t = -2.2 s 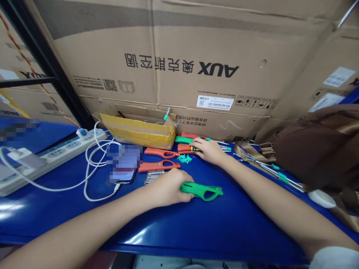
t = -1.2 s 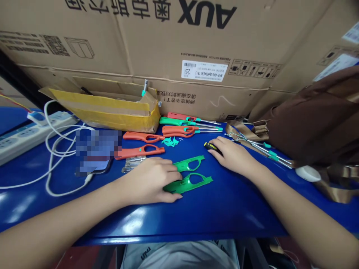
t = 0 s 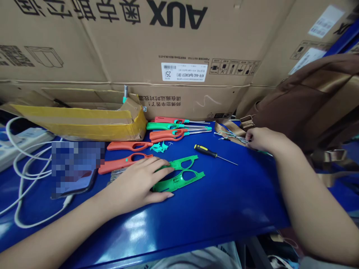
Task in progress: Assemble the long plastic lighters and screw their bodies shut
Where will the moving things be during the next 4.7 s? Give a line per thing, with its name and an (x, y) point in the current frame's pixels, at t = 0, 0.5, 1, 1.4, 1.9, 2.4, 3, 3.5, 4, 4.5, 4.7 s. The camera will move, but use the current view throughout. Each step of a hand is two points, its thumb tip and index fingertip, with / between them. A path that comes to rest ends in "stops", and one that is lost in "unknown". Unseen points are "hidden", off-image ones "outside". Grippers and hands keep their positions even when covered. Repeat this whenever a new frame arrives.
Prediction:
green lighter shell half: (178, 182) (178, 181) (179, 181) (181, 180) (181, 179) (179, 176) (174, 176) (176, 176) (176, 177) (174, 172) (175, 172)
metal nozzle tube with wires: hidden hidden (233, 130) (233, 118) (234, 121) (208, 145) (194, 166) (191, 165) (196, 167) (197, 163) (195, 168)
left hand: (171, 193)/(175, 172) (169, 194)/(176, 172) (171, 195)/(179, 181) (171, 192)/(181, 184) (171, 192)/(181, 185) (168, 186)/(174, 180) (168, 175)/(172, 160) (171, 181)/(176, 165) (173, 189)/(176, 173) (166, 172)/(174, 164) (166, 170)/(172, 164)
right hand: (249, 145)/(246, 142) (252, 147)/(248, 145) (234, 135)/(235, 135) (234, 120)/(237, 129) (234, 124)/(235, 129) (208, 146)/(211, 152) (193, 171)/(188, 171) (195, 168)/(187, 168) (196, 172)/(193, 173) (197, 167)/(195, 166) (196, 170)/(196, 173)

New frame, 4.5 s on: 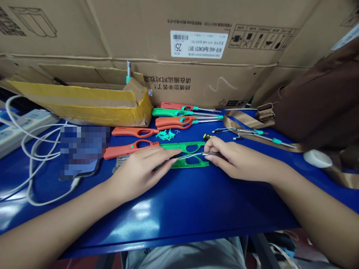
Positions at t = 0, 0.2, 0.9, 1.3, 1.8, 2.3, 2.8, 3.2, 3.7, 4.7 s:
green lighter shell half: (182, 162) (183, 162) (182, 164) (183, 165) (182, 163) (182, 163) (183, 169) (183, 171) stops
metal nozzle tube with wires: (208, 154) (205, 159) (208, 163) (210, 165) (210, 161) (211, 162) (208, 172) (208, 174) (209, 174) (248, 173)
left hand: (173, 162)/(182, 153) (174, 159)/(180, 153) (174, 165)/(181, 162) (176, 165)/(182, 162) (175, 164)/(181, 161) (175, 164)/(180, 161) (177, 169)/(183, 167) (177, 171)/(179, 168) (177, 170)/(179, 169) (177, 168)/(183, 169)
right hand: (207, 157)/(205, 157) (206, 160)/(206, 164) (208, 165)/(210, 168) (210, 167)/(210, 171) (208, 163)/(209, 166) (206, 165)/(207, 167) (204, 171)/(209, 173) (207, 173)/(213, 173) (200, 163)/(194, 158) (176, 136)/(173, 133)

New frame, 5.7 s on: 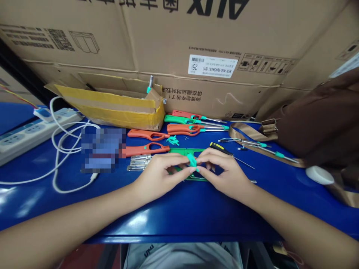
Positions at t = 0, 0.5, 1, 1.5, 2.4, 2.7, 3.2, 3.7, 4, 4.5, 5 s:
metal nozzle tube with wires: (252, 182) (252, 182) (252, 182) (213, 178) (209, 178) hidden hidden hidden hidden hidden hidden
small teal plastic trigger: (192, 160) (190, 165) (191, 171) (199, 170) stops
left hand: (194, 170)/(195, 170) (189, 170)/(193, 165) (191, 173)/(191, 173) (186, 170)/(191, 167) (188, 169)/(190, 169) (189, 171)/(192, 171) stops
right hand: (196, 168)/(193, 167) (196, 173)/(193, 168) (197, 175)/(192, 171) (209, 171)/(209, 177) (207, 174)/(205, 180) (206, 179)/(204, 183) (206, 174)/(206, 182) (206, 172)/(206, 180) (206, 171)/(206, 177) (206, 173)/(207, 179) (205, 171)/(206, 176)

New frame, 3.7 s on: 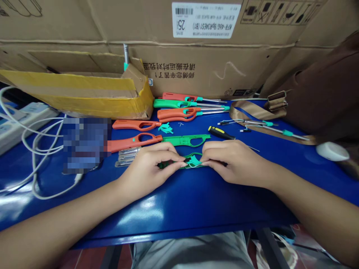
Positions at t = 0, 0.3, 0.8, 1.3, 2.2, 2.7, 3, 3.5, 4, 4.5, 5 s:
green lighter shell half: (185, 164) (185, 164) (184, 165) (184, 165) (183, 164) (186, 167) (186, 168) stops
left hand: (185, 164)/(187, 163) (184, 164)/(188, 163) (183, 161)/(187, 158) (184, 164)/(190, 164) (184, 169)/(192, 160) (185, 172)/(191, 164) (186, 174)/(189, 167) (185, 174)/(191, 166) (186, 175)/(194, 167) (183, 173)/(198, 161) (176, 173)/(192, 161)
right hand: (204, 162)/(205, 169) (204, 160)/(205, 167) (204, 163)/(206, 169) (203, 160)/(205, 165) (205, 160)/(207, 165) (205, 166)/(209, 173) (205, 167)/(208, 176) (204, 170)/(206, 174) (200, 171)/(203, 170) (195, 166)/(204, 167) (209, 166)/(208, 170)

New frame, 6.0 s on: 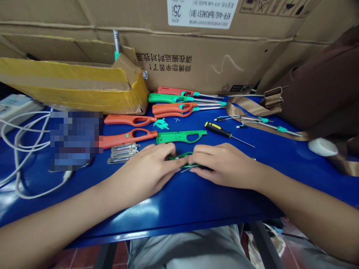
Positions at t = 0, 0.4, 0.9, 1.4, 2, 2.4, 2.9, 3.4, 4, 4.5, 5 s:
right hand: (192, 169)/(192, 168) (198, 159)/(201, 162) (204, 166)/(201, 165) (206, 165)/(203, 168) (204, 166)/(202, 169) (204, 166)/(198, 168) (203, 167)/(198, 168) (202, 165)/(200, 167) (204, 166)/(199, 168) (205, 164)/(201, 167) (202, 164)/(200, 167)

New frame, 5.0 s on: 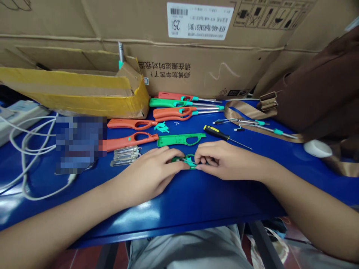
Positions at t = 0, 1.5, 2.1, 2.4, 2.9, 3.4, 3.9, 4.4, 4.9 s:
clear lighter gas tank: hidden hidden (129, 150) (130, 156) (169, 163) (175, 166) (175, 162) stops
left hand: (177, 170)/(191, 169) (165, 131)/(172, 128) (130, 155)/(129, 156) (120, 164)/(125, 163) (166, 169)/(172, 165) (178, 169)/(182, 165) (179, 164)/(184, 160) stops
right hand: (201, 166)/(200, 168) (203, 165)/(201, 169) (201, 165)/(201, 169) (201, 166)/(202, 170) (206, 168)/(204, 171) (198, 167)/(198, 166) (189, 162)/(190, 170) stops

